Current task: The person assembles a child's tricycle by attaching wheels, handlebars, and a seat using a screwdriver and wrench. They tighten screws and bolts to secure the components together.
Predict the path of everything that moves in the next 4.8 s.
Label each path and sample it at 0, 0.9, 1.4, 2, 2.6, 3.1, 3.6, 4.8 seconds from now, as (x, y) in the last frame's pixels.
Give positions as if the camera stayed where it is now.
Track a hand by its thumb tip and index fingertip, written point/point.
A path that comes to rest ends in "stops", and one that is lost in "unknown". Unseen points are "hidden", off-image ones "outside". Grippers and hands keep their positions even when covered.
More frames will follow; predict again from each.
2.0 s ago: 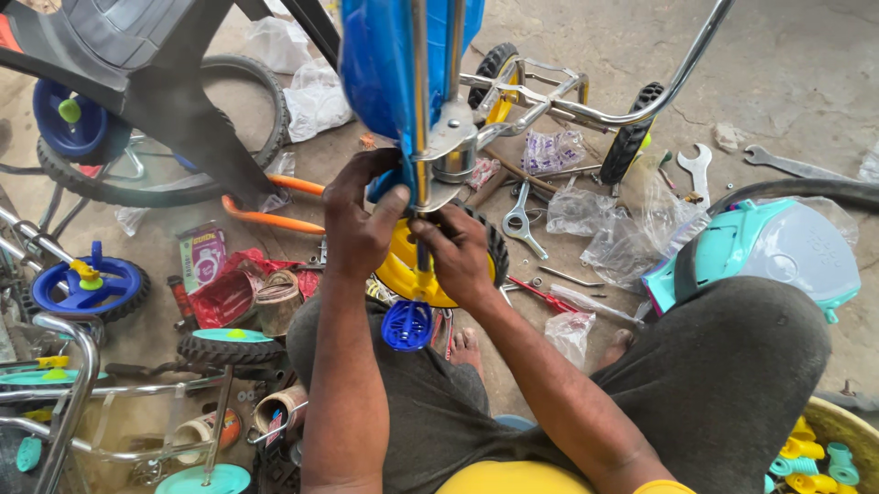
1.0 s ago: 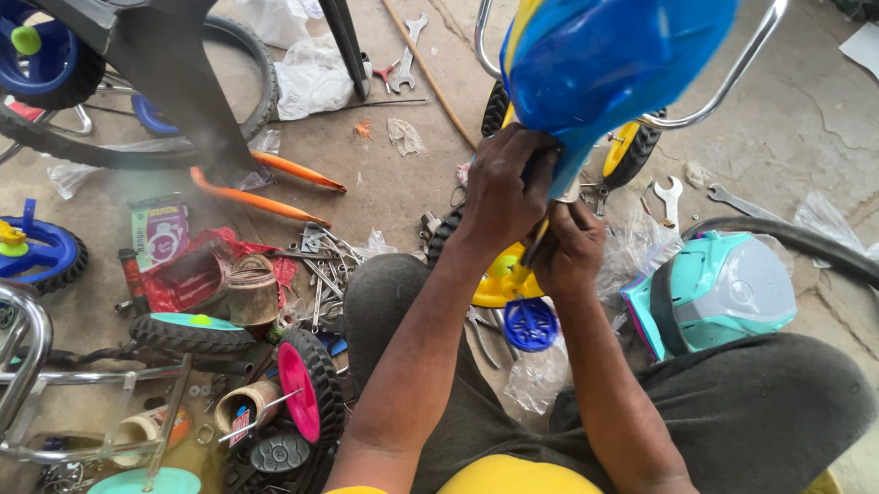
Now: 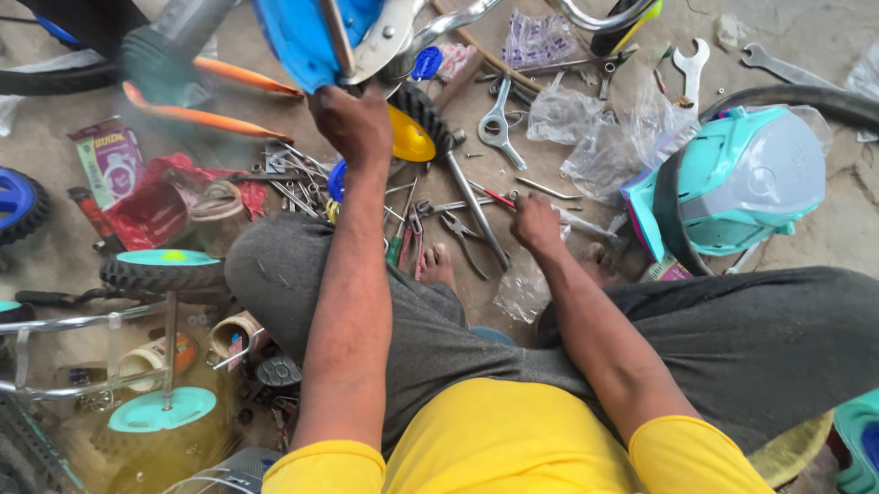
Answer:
blue and yellow child's tricycle: (391, 41) (370, 33) (369, 30) (370, 31) (373, 34) stops
red screwdriver: (505, 202) (448, 128) (427, 135) (428, 135) stops
left hand: (371, 83)/(342, 76) (338, 85)/(313, 82) (329, 93)/(312, 87) (334, 91)/(319, 87) (330, 98)/(317, 88) (332, 98)/(320, 93) stops
right hand: (515, 208)/(513, 200) (467, 156)/(466, 125) (450, 167)/(448, 134) (456, 140)/(459, 130) (459, 131)/(467, 119) (455, 151)/(448, 152) (451, 162)/(443, 135) (453, 158)/(445, 140)

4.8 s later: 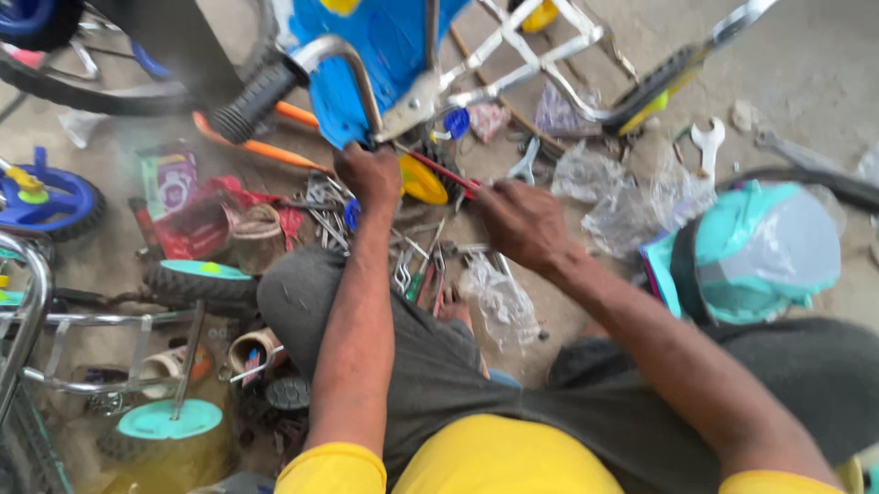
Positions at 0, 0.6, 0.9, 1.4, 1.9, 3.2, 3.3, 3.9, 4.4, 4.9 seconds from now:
red screwdriver: (467, 185) (465, 188) (465, 195) (504, 122) (445, 147) (448, 145) (447, 146) (446, 149) (453, 148) (452, 158)
left hand: (379, 146)/(365, 141) (379, 141)/(365, 130) (390, 139)/(368, 130) (365, 97)/(301, 87) (341, 59)/(286, 38) (344, 58)/(301, 41) (343, 60)/(301, 41) (348, 59)/(306, 41) (353, 64)/(310, 44) (350, 72)/(305, 59)
right hand: (483, 204)/(477, 187) (489, 190)/(477, 183) (495, 191)/(475, 198) (525, 169)/(532, 119) (474, 191)/(476, 145) (483, 187)/(487, 144) (484, 193)/(484, 144) (484, 194)/(471, 163) (494, 174)/(508, 154) (489, 196)/(482, 186)

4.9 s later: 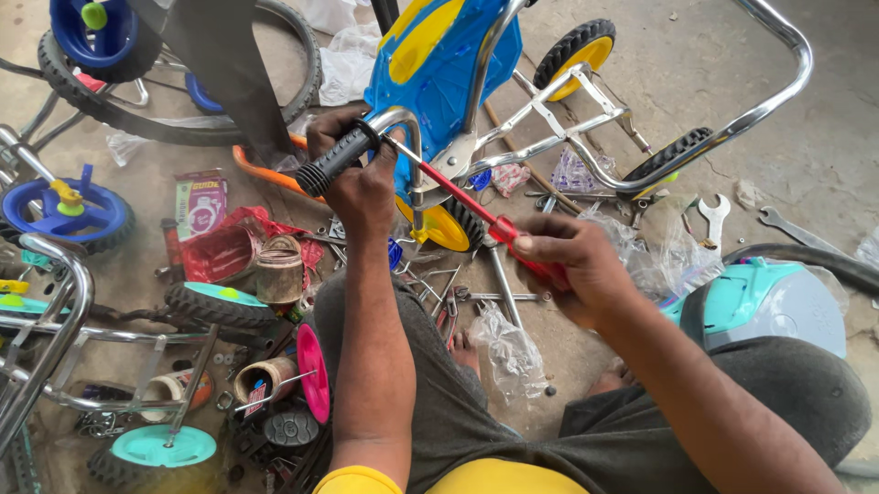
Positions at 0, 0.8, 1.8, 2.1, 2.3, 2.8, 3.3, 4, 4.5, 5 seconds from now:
right hand: (517, 253)/(509, 243) (524, 249)/(507, 238) (526, 234)/(536, 215) (516, 244)/(523, 217) (530, 238)/(536, 210) (527, 235)/(514, 223) (529, 229)/(539, 212) (508, 268)/(508, 237) (522, 245)/(509, 230) (527, 219)/(540, 200)

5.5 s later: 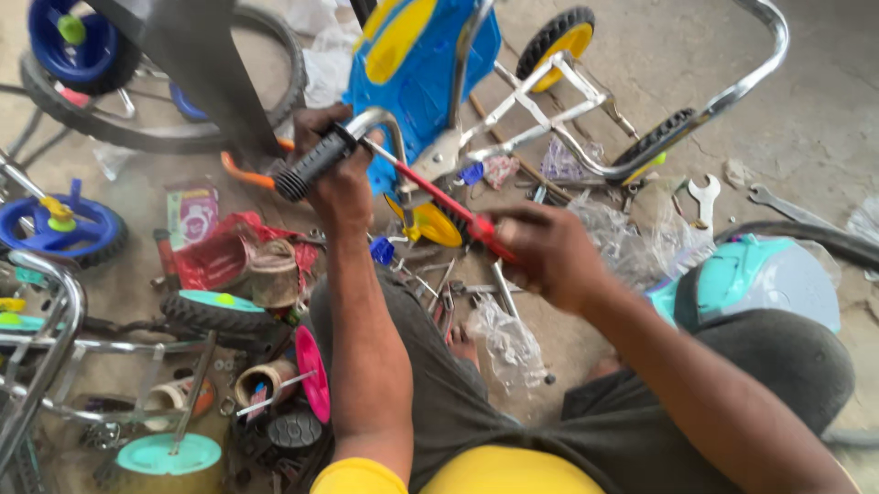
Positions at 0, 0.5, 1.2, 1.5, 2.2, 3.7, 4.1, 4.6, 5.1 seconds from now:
blue and yellow child's tricycle: (445, 147) (446, 146) (445, 146) (445, 146) (443, 149) (449, 142) (451, 137) (465, 144) (439, 129)
red screwdriver: (463, 213) (466, 205) (463, 209) (459, 208) (454, 211) (548, 167) (588, 154) (633, 134) (602, 138)
left hand: (378, 134)/(345, 114) (377, 133)/(350, 114) (377, 132)/(350, 115) (375, 132)/(349, 114) (374, 132)/(346, 114) (412, 196)/(393, 201) (480, 33)/(449, 7) (496, 51)/(487, 58) (445, 38)/(424, 7)
right hand: (506, 233)/(490, 223) (493, 226)/(505, 204) (498, 225)/(498, 204) (495, 222)/(496, 215) (484, 234)/(483, 222) (563, 199)/(565, 168) (595, 188)/(606, 153) (638, 174)/(659, 137) (611, 179)/(630, 142)

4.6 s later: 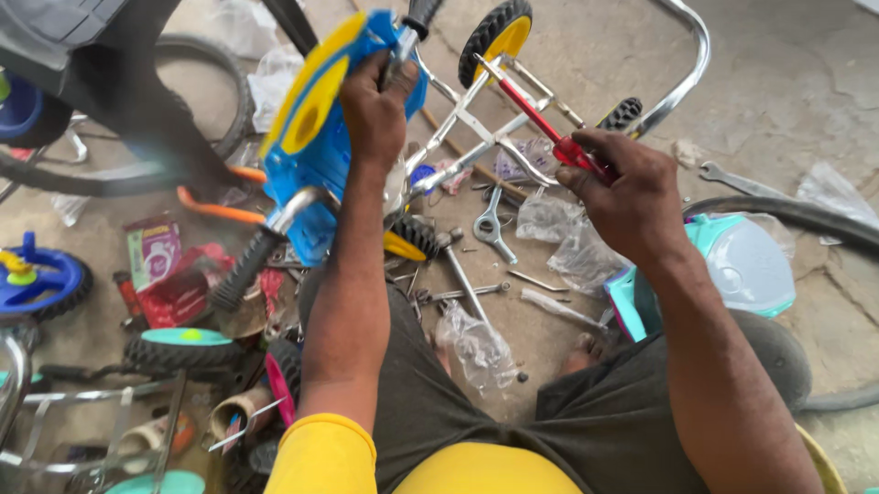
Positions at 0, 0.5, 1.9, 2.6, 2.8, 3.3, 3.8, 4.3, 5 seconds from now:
blue and yellow child's tricycle: (398, 158) (380, 143) (382, 150) stops
red screwdriver: (552, 134) (524, 141) (487, 76) (468, 76) (471, 78) (469, 71) (469, 81) (470, 87) (473, 80)
left hand: (415, 64)/(409, 72) (372, 53)/(347, 25) (359, 26)/(355, 3) (354, 31)/(338, 11) (353, 27)/(338, 13) (352, 24)/(341, 13) (365, 40)/(339, 22) (365, 44)/(338, 28) (386, 23)/(355, 13)
right hand: (562, 173)/(577, 135) (538, 180)/(552, 142) (508, 113)/(519, 86) (487, 116)/(492, 87) (489, 118)/(494, 89) (486, 114)/(495, 91) (492, 122)/(499, 97) (493, 126)/(500, 104) (501, 125)/(499, 87)

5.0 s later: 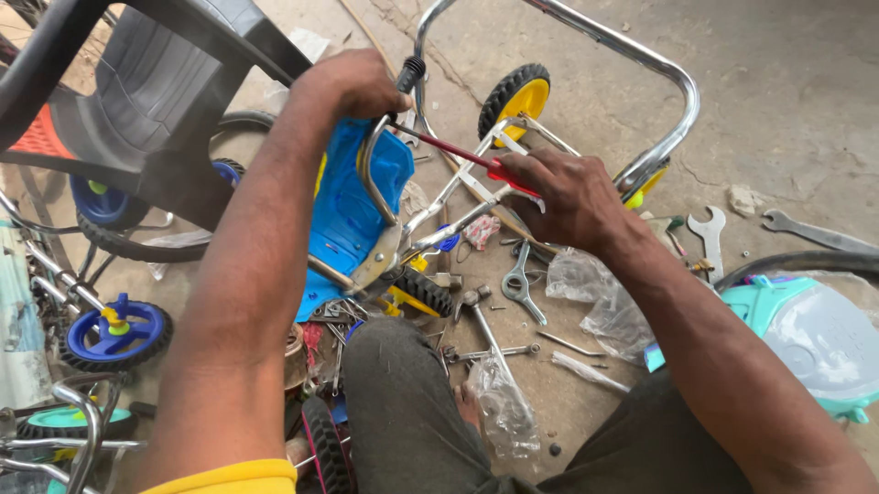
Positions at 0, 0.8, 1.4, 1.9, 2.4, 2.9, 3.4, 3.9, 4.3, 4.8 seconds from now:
blue and yellow child's tricycle: (405, 220) (403, 216) (402, 221) (409, 231) (406, 233) (415, 232) (412, 235) (423, 234) stops
red screwdriver: (479, 162) (478, 175) (482, 179) (503, 203) (502, 216) (508, 217) (510, 216) (523, 221) (523, 217) (524, 212)
left hand: (402, 108)/(376, 100) (403, 102)/(390, 99) (401, 103)/(399, 105) (414, 124)/(412, 128) (411, 134)/(409, 137) (411, 135)/(410, 136) (420, 144)/(417, 143) (424, 144)/(417, 150) stops
right hand: (511, 202)/(505, 168) (501, 207)/(497, 182) (500, 200)/(493, 173) (526, 216)/(523, 215) (511, 247)/(515, 212) (525, 231)/(512, 226) (529, 231)/(531, 209) (539, 237)/(536, 224) (540, 232)/(534, 228) (533, 235)/(540, 209)

